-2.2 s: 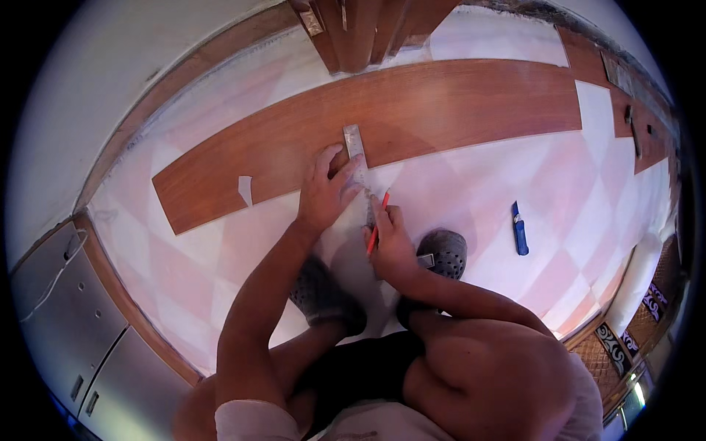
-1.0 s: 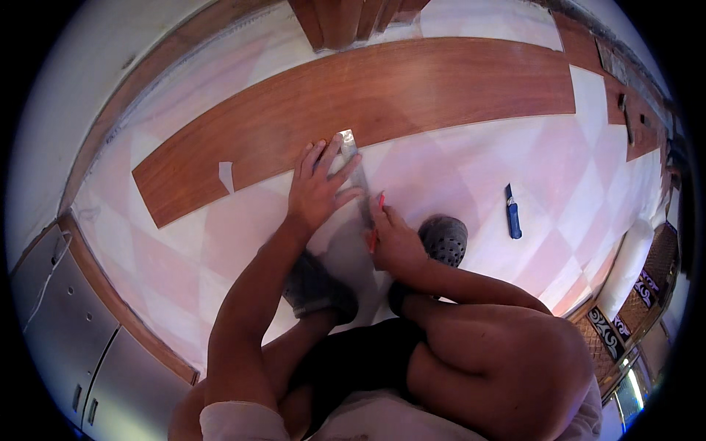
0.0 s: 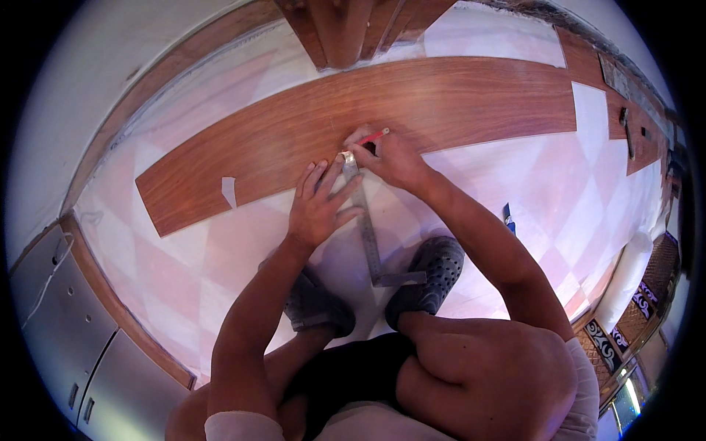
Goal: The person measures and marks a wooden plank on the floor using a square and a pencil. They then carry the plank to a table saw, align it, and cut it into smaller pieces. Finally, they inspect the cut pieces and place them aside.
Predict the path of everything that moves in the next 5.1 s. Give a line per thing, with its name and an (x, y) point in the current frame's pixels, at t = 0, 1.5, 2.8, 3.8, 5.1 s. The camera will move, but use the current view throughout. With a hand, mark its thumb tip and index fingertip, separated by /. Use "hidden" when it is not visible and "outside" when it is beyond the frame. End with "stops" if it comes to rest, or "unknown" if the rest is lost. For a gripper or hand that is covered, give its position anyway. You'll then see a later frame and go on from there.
red pencil: (370, 138) (376, 137) (384, 162) (388, 168) (397, 170)
left hand: (359, 211)/(361, 178) (358, 212)/(359, 179) (351, 203)/(356, 179) (348, 203)/(354, 180) (345, 204)/(354, 180)
right hand: (352, 148)/(352, 146) (360, 134)/(360, 133) (363, 154)/(368, 154) (371, 158)/(376, 154) (381, 156)/(387, 153)

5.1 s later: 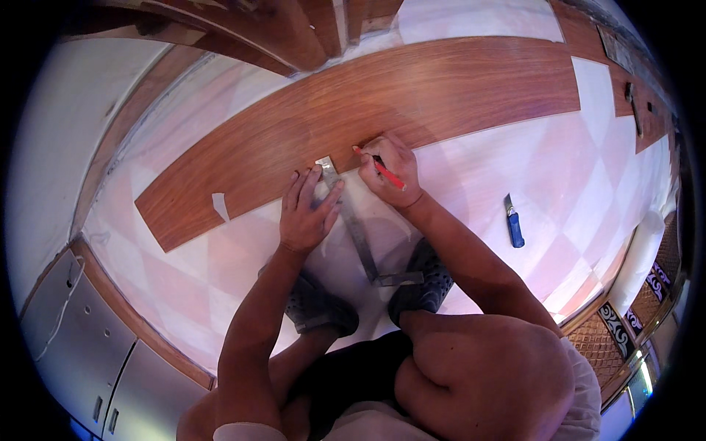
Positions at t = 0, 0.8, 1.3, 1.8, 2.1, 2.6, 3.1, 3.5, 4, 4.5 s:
red pencil: (383, 171) (386, 169) (392, 164) (399, 161) (399, 160) (401, 157) (404, 154) (409, 152) (415, 150) (378, 121)
right hand: (366, 157)/(370, 154) (371, 154)/(374, 152) (380, 149)/(382, 147) (389, 145)/(391, 143) (389, 144)/(391, 143) (390, 140)/(393, 138) (394, 137)/(397, 136) (399, 135)/(403, 134) (406, 135)/(410, 133) (369, 113)/(372, 104)

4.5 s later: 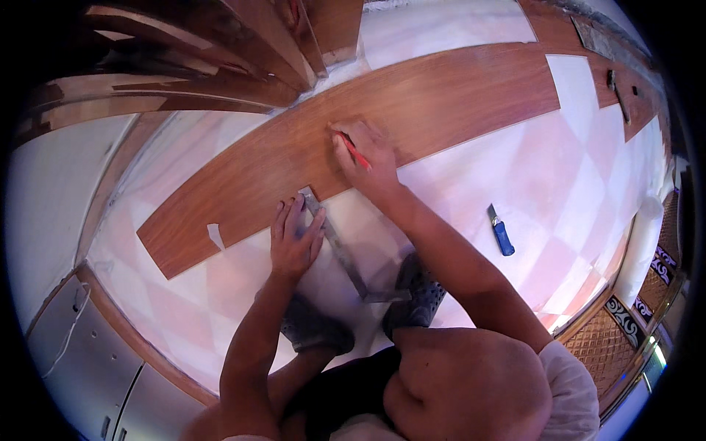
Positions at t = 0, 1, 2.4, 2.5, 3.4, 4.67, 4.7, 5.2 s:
long wooden plank: (336, 137) (352, 121) (380, 111) (384, 114) (374, 109) (415, 176) (428, 188) (611, 361)
metal try square: (340, 248) (377, 225) (518, 232) (518, 232) (518, 232) (518, 232) (518, 232) hidden
red pencil: (353, 150) (385, 249) (544, 70) (547, 70) hidden (514, 233) (522, 247) hidden
left hand: (319, 233)/(322, 213) (221, 181)/(202, 158) (201, 186)/(186, 176) (199, 186)/(186, 177) (198, 178)/(190, 180) (160, 269)/(149, 271) (164, 283)/(152, 284) unknown
right hand: (344, 142)/(345, 134) (373, 260)/(377, 244) (544, 58)/(538, 58) (546, 56)/(541, 56) (531, 102)/(512, 104) (522, 204)/(503, 211) (531, 215)/(512, 222) unknown

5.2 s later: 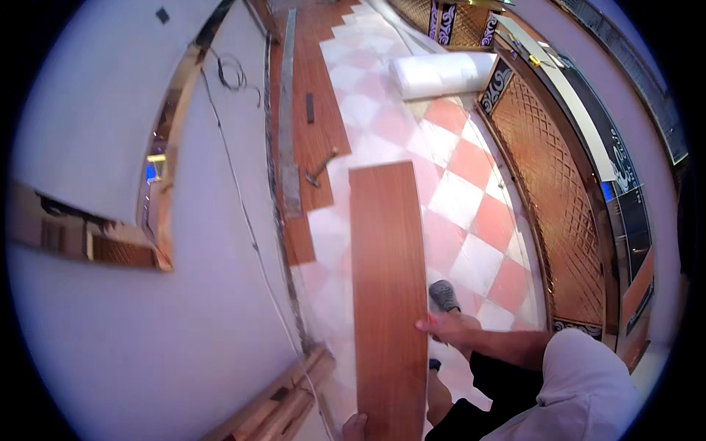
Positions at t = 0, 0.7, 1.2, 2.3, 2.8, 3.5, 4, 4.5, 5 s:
long wooden plank: (389, 314) (339, 179) (300, 84) (274, 27) (271, 7) outside outside outside outside
red pencil: (431, 326) (414, 132) hidden (381, 31) (343, 12) outside outside outside outside
left hand: (365, 414)/(366, 417) (369, 282)/(383, 295) (315, 131)/(318, 141) (276, 29)/(277, 31) (273, 10)/(272, 12) outside outside outside outside
right hand: (418, 322)/(427, 331) (405, 129)/(401, 143) (529, 149)/(526, 161) (377, 33)/(381, 33) (339, 13)/(342, 14) outside outside outside outside

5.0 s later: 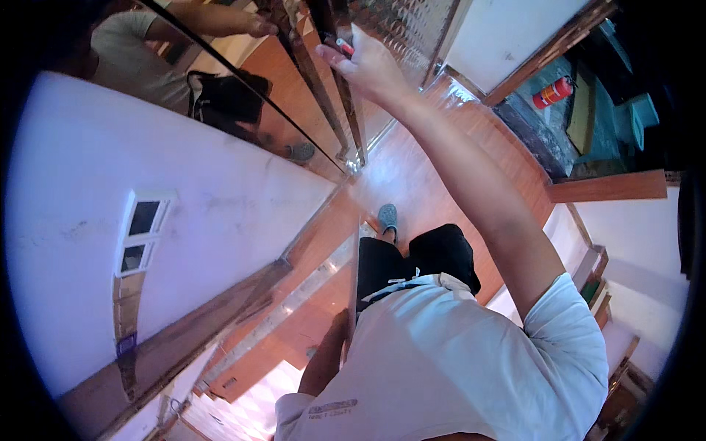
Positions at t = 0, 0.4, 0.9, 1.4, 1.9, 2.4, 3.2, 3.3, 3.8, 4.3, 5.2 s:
long wooden plank: (353, 303) (370, 319) (389, 326) (392, 309) (391, 231) (376, 144) (269, 7) outside outside outside (229, 24)
red pencil: (344, 46) (339, 45) (519, 100) (589, 151) (617, 179) (517, 59) outside outside outside outside (235, 3)
gold patterned door: (392, 50) (394, 56) (475, 98) (521, 241) stops
left hand: (349, 307)/(358, 313) (369, 320)/(377, 324) (389, 338)/(395, 340) (395, 316)/(402, 317) (391, 240)/(399, 240) (383, 155)/(392, 156) (264, 19)/(274, 29) (246, 9)/(254, 19) outside outside (230, 22)/(232, 30)
right hand: (317, 50)/(339, 43) (321, 55)/(342, 42) (520, 139)/(509, 122) (647, 216)/(646, 215) (615, 171)/(615, 180) (499, 120)/(501, 126) outside outside outside outside (231, 8)/(233, 8)

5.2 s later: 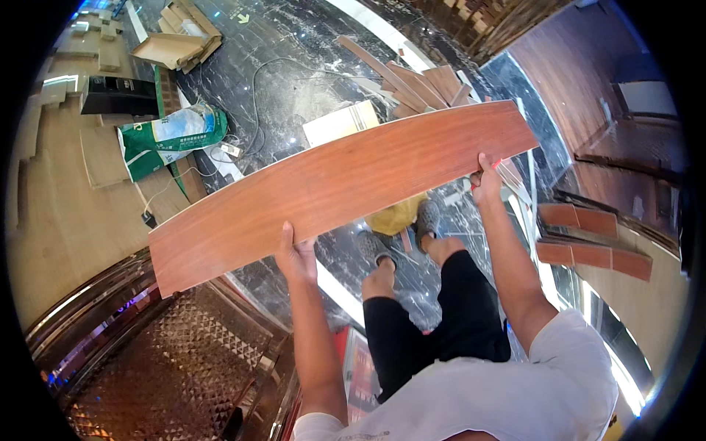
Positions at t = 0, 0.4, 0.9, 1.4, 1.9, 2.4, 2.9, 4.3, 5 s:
long wooden plank: (359, 176) (335, 128) (336, 116) (336, 114) (338, 113) (338, 114) (343, 120) (353, 138) (353, 147)
red pencil: (493, 166) (436, 115) (437, 119) hidden hidden hidden hidden hidden hidden
left hand: (286, 223)/(283, 211) (293, 160)/(290, 154) (299, 143)/(295, 138) (300, 142)/(297, 137) (299, 141)/(295, 137) (304, 140)/(298, 136) (307, 146)/(302, 142) (313, 166)/(308, 160) (315, 175)/(310, 170)
right hand: (482, 152)/(483, 156) (428, 104)/(430, 105) (431, 112)/(429, 110) (390, 85)/(391, 83) (398, 99)/(393, 96) (441, 95)/(441, 93) (447, 106)/(445, 104) (451, 125)/(450, 124) (452, 131)/(450, 131)

